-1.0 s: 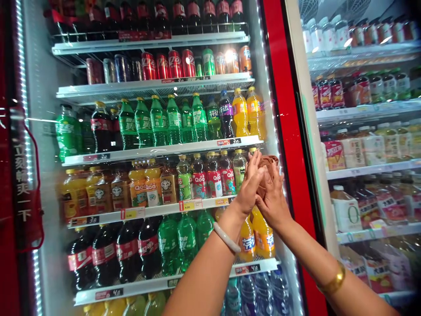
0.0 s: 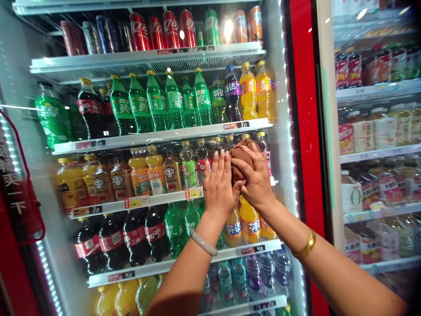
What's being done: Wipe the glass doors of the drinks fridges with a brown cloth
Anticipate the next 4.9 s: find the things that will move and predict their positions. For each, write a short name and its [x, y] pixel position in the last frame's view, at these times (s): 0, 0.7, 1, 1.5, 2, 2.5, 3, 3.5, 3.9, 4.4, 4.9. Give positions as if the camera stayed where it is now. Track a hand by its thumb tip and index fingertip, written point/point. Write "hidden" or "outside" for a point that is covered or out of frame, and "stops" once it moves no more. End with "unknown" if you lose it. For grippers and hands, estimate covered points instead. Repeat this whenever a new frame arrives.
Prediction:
brown cloth: [241, 158] [228, 212] [247, 227] [248, 236] [253, 237] [263, 242] [261, 241] [240, 250] [253, 216] [238, 218] [249, 226]
left hand: [244, 181]/[229, 154] [226, 239]/[212, 206] [221, 242]/[213, 221] [219, 241]/[215, 223] [222, 241]/[206, 225] [220, 241]/[206, 225] [217, 242]/[206, 225] stops
right hand: [236, 174]/[232, 161] [223, 233]/[218, 223] [245, 238]/[239, 228] [250, 248]/[244, 234] [255, 248]/[253, 231] [262, 251]/[256, 240] [253, 254]/[250, 245] [233, 264]/[225, 257] [243, 228]/[246, 214] [233, 230]/[235, 214] [242, 238]/[241, 227]

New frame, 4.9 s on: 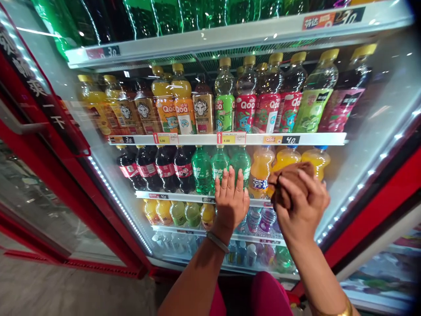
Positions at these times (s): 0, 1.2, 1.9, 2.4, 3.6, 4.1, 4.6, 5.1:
brown cloth: [291, 183] [294, 187] [305, 173] [286, 186] [272, 184] [271, 189] [264, 204] [260, 209]
left hand: [244, 191]/[241, 173] [243, 191]/[242, 173] [241, 192]/[245, 174] [245, 195]/[250, 177] [242, 194]/[246, 175] [242, 194]/[243, 174] [242, 194]/[245, 174] [245, 195]/[248, 176]
right hand: [277, 192]/[281, 182] [280, 198]/[279, 191] [283, 181]/[286, 172] [275, 195]/[274, 186] [261, 194]/[261, 188] [261, 198]/[261, 192] [261, 213]/[256, 207] [254, 219]/[250, 215]

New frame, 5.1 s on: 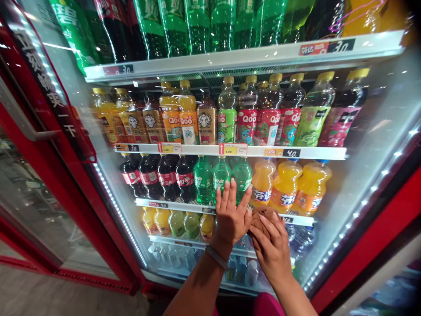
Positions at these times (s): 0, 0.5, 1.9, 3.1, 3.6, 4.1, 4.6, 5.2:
brown cloth: [262, 222] [263, 218] [265, 212] [277, 213] [279, 216] [267, 224] [265, 229] [276, 221]
left hand: [246, 207]/[249, 187] [246, 207]/[251, 189] [243, 227]/[246, 210] [243, 230]/[247, 215] [243, 231]/[247, 216] [243, 232]/[248, 216] [246, 234]/[246, 217] [248, 236]/[248, 218]
right hand: [256, 233]/[252, 228] [256, 232]/[251, 227] [265, 225]/[261, 216] [274, 222]/[274, 210] [275, 229]/[274, 217] [266, 238]/[261, 229] [265, 242]/[261, 233] [275, 236]/[270, 226]

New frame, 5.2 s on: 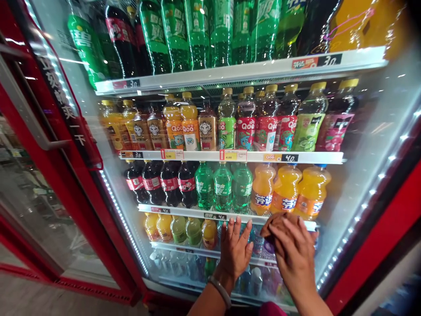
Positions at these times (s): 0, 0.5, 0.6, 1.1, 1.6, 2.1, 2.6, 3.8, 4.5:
brown cloth: [277, 226] [266, 235] [270, 221] [264, 235] [264, 238] [264, 242] [266, 240] [280, 228] [268, 229]
right hand: [276, 242]/[271, 231] [266, 249]/[257, 239] [268, 237]/[263, 228] [263, 249]/[256, 241] [263, 252]/[257, 244] [262, 256]/[256, 248] [262, 253]/[256, 245] [276, 243]/[273, 233] [265, 242]/[262, 233]

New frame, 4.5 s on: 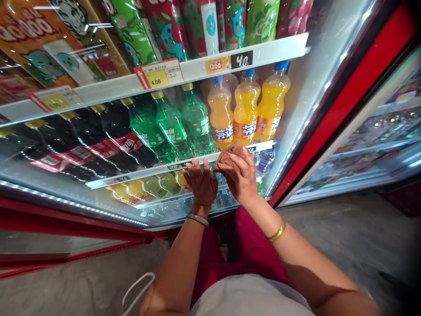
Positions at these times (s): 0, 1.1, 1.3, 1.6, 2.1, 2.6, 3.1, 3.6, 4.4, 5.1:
brown cloth: [228, 161] [226, 167] [235, 162] [228, 166] [226, 164] [210, 157] [194, 160] [183, 158] [182, 180] [181, 160]
left hand: [213, 175]/[206, 160] [214, 177]/[206, 161] [213, 176]/[206, 162] [214, 176]/[208, 161] [213, 177]/[209, 162] [198, 181]/[192, 163] [181, 184]/[170, 167] [177, 186]/[170, 169] [168, 182]/[157, 169] [167, 182]/[158, 167]
right hand: [227, 172]/[221, 166] [225, 179]/[219, 176] [233, 172]/[227, 168] [226, 179]/[219, 174] [222, 178]/[215, 172] [208, 173]/[198, 167] [193, 175]/[182, 169] [184, 174]/[170, 167] [185, 192]/[174, 189] [179, 176]/[169, 170]

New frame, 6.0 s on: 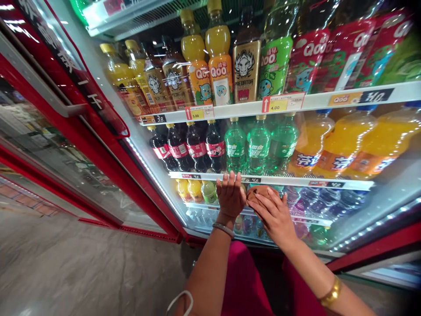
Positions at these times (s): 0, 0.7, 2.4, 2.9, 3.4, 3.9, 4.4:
brown cloth: [261, 195] [256, 184] hidden [146, 74] [103, 22] outside outside
left hand: [240, 189]/[239, 174] [238, 190]/[238, 174] [198, 152]/[196, 141] [156, 118]/[147, 88] [116, 87]/[90, 35] [109, 84]/[96, 38] [78, 61]/[46, 5]
right hand: [259, 209]/[250, 203] [255, 198]/[247, 191] unknown

